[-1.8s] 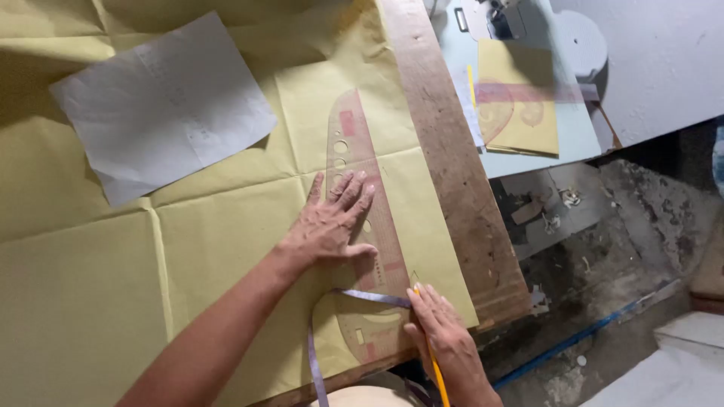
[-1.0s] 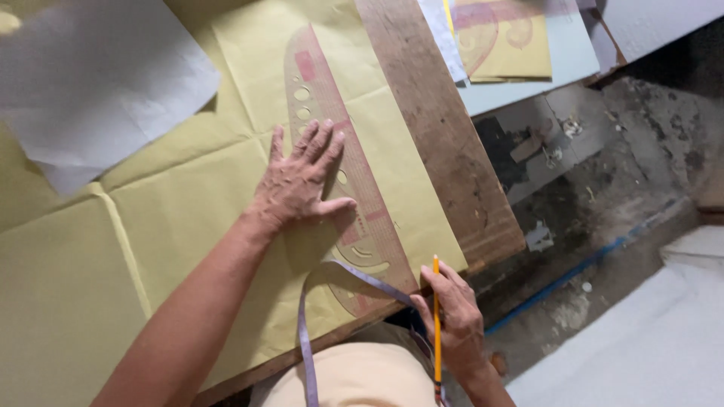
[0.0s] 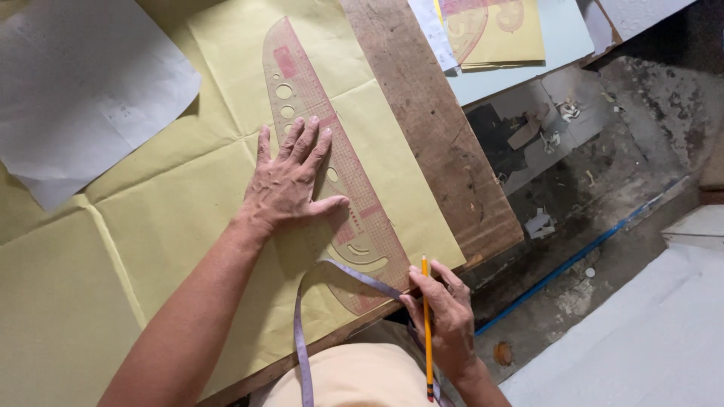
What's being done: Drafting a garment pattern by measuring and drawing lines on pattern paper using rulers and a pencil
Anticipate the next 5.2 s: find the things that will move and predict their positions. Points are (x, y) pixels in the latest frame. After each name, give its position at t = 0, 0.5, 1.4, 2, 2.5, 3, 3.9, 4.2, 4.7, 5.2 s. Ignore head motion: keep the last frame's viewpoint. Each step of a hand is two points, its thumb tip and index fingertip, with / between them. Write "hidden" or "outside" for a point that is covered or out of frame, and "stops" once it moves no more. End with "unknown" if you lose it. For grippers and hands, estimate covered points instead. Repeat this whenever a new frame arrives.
yellow pencil: (428, 328) (428, 323) (429, 320) (432, 329) (504, 301) (488, 273) (485, 260) (414, 165) (352, 63) (417, 212)
left hand: (348, 203)/(329, 131) (348, 204)/(330, 132) (346, 202)/(329, 131) (358, 213)/(329, 129) (360, 213)/(329, 131) (357, 214)/(328, 131) (357, 214)/(328, 130) (356, 206)/(329, 129) (346, 208)/(335, 125) (359, 212)/(329, 120)
right hand: (405, 295)/(413, 271) (406, 296)/(412, 274) (406, 296)/(412, 271) (409, 294)/(413, 273) (499, 272)/(476, 240) (469, 242)/(461, 225) (472, 240)/(458, 221) (411, 155)/(394, 138) (343, 52)/(331, 49) (405, 205)/(394, 205)

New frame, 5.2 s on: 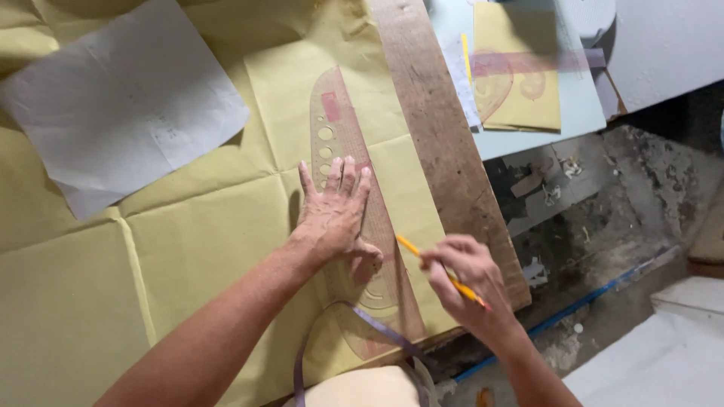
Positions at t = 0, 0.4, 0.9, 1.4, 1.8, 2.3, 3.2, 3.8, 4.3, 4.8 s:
pink transparent curved ruler: (360, 215) (357, 210) (358, 215) (363, 238) (366, 240) (365, 239) (364, 238) (359, 255) (299, 287) (239, 342)
yellow pencil: (443, 272) (463, 327) outside (491, 392) (488, 384) (480, 368) (468, 355) (497, 402) (563, 373) (409, 204)
left hand: (383, 259)/(366, 168) (384, 259)/(365, 167) (386, 266)/(370, 174) (402, 326)/(392, 239) (404, 324)/(397, 238) (403, 323)/(396, 238) (404, 323)/(397, 237) (410, 335)/(394, 255) (341, 351)/(336, 356) (164, 261)/(127, 241)
right hand: (434, 264)/(421, 261) (454, 316)/(438, 305) (527, 387)/(499, 378) (483, 380)/(474, 361) (483, 372)/(471, 354) (474, 358)/(465, 340) (461, 345)/(451, 331) (490, 387)/(487, 363) (529, 403)/(515, 376) (385, 216)/(388, 191)

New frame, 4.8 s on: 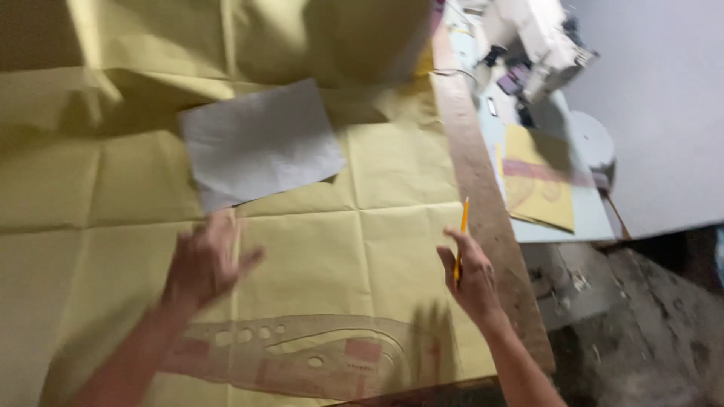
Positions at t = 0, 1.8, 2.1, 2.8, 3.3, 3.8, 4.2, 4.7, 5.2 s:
pink transparent curved ruler: (283, 356) (283, 356) (283, 356) (318, 327) (327, 330) (329, 328) (329, 325) (325, 318) (325, 316)
yellow pencil: (462, 241) (424, 219) (427, 222) (398, 335) (409, 338) (410, 339) (409, 336) (401, 332) (401, 331)
left hand: (262, 249)/(235, 229) (174, 33)/(145, 36) (183, 117)/(172, 78) (300, 373)/(292, 315) (304, 364)/(298, 322) (305, 365)/(299, 322) (306, 364)/(297, 317) (300, 358)/(288, 318) (300, 359)/(288, 316)
right hand: (441, 247)/(446, 229) (400, 237)/(419, 210) (400, 238)/(419, 213) (378, 353)/(385, 321) (390, 350)/(396, 329) (384, 351)/(398, 326) (386, 349)/(395, 324) (378, 350)/(387, 317) (375, 349)/(388, 315)

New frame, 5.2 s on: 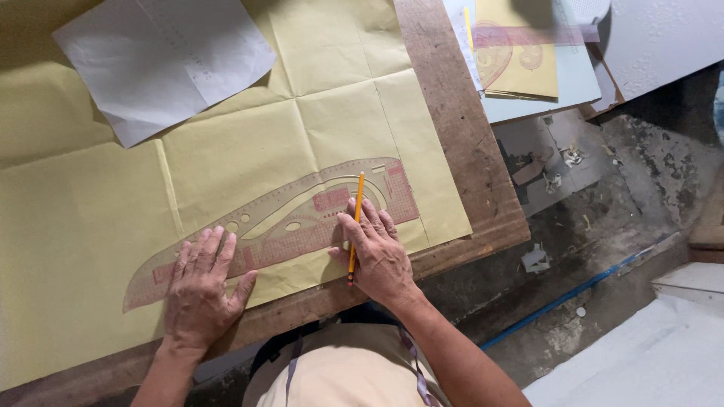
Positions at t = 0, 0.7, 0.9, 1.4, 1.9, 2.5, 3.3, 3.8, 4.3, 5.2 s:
pink transparent curved ruler: (279, 230) (277, 236) (266, 238) (267, 235) (267, 233) (266, 232) (269, 233) (263, 238) (255, 232) (255, 226)
yellow pencil: (355, 228) (355, 227) (351, 229) (352, 230) (351, 229) (352, 227) (353, 232) (346, 232) (345, 228) (349, 292)
left hand: (256, 274)/(233, 236) (260, 273)/(234, 237) (250, 274)/(227, 236) (252, 277)/(229, 235) (251, 277)/(227, 237) (250, 276)/(227, 236) (249, 277)/(227, 236) (259, 251)/(313, 211) (229, 254)/(314, 236) (253, 231)/(322, 232)
right hand: (331, 251)/(339, 215) (329, 256)/(337, 220) (333, 253)/(332, 225) (327, 252)/(335, 218) (326, 250)/(335, 217) (325, 251)/(335, 217) (327, 254)/(335, 224) (316, 256)/(329, 222) (314, 255)/(327, 218) (337, 270)/(332, 271)

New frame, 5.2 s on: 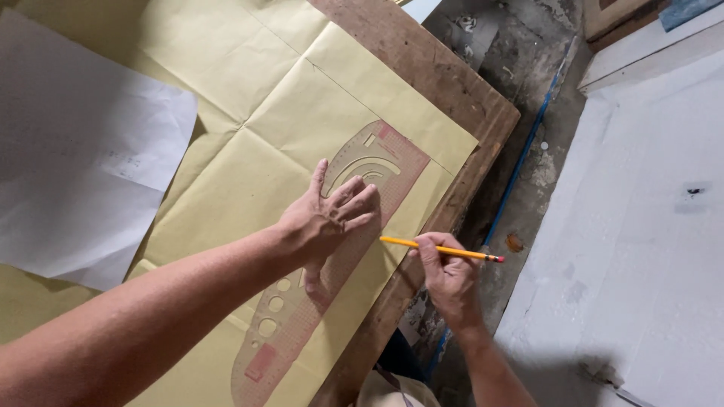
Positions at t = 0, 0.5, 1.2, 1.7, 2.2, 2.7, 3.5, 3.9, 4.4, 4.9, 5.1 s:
pink transparent curved ruler: (322, 254) (321, 253) (327, 261) (326, 254) (293, 291) (348, 319) (416, 225) stops
yellow pencil: (441, 249) (502, 141) (448, 229) outside outside (497, 282) (476, 99) (474, 94) stops
left hand: (317, 260)/(372, 218) (333, 241)/(371, 225) (343, 239)/(375, 223) (314, 289)/(378, 211) (314, 305)/(269, 241) (349, 360)/(295, 308) (471, 232)/(431, 199) (453, 222)/(434, 189) (447, 220)/(433, 188) stops
right hand: (418, 239)/(412, 243) (486, 131)/(474, 138) (428, 221)/(432, 219) outside outside (475, 271)/(485, 264) (474, 127)/(471, 96) (474, 118)/(470, 93) stops

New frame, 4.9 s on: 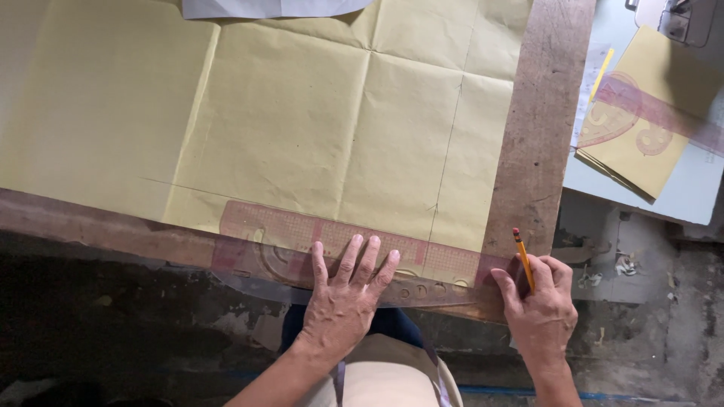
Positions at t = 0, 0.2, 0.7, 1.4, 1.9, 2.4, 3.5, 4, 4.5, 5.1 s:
pink transparent curved ruler: (362, 263) (360, 264) (361, 265) (360, 266) (365, 271) (239, 253) (14, 192) (6, 185) (17, 186) (18, 188)
yellow pencil: (525, 262) (526, 263) (534, 262) (468, 239) (582, 287) (397, 259) (198, 243) (196, 241) stops
left hand: (373, 288)/(397, 253) (374, 290)/(398, 254) (371, 287)/(403, 253) (373, 284)/(402, 251) (376, 296)/(401, 261) (238, 271)/(271, 235) (61, 192)/outside stops
right hand: (497, 273)/(522, 259) (497, 273)/(523, 259) (509, 275)/(537, 254) (434, 229)/(428, 234) (554, 267)/(552, 240) (374, 259)/(367, 232) (189, 240)/(182, 220) (187, 237)/(179, 219) stops

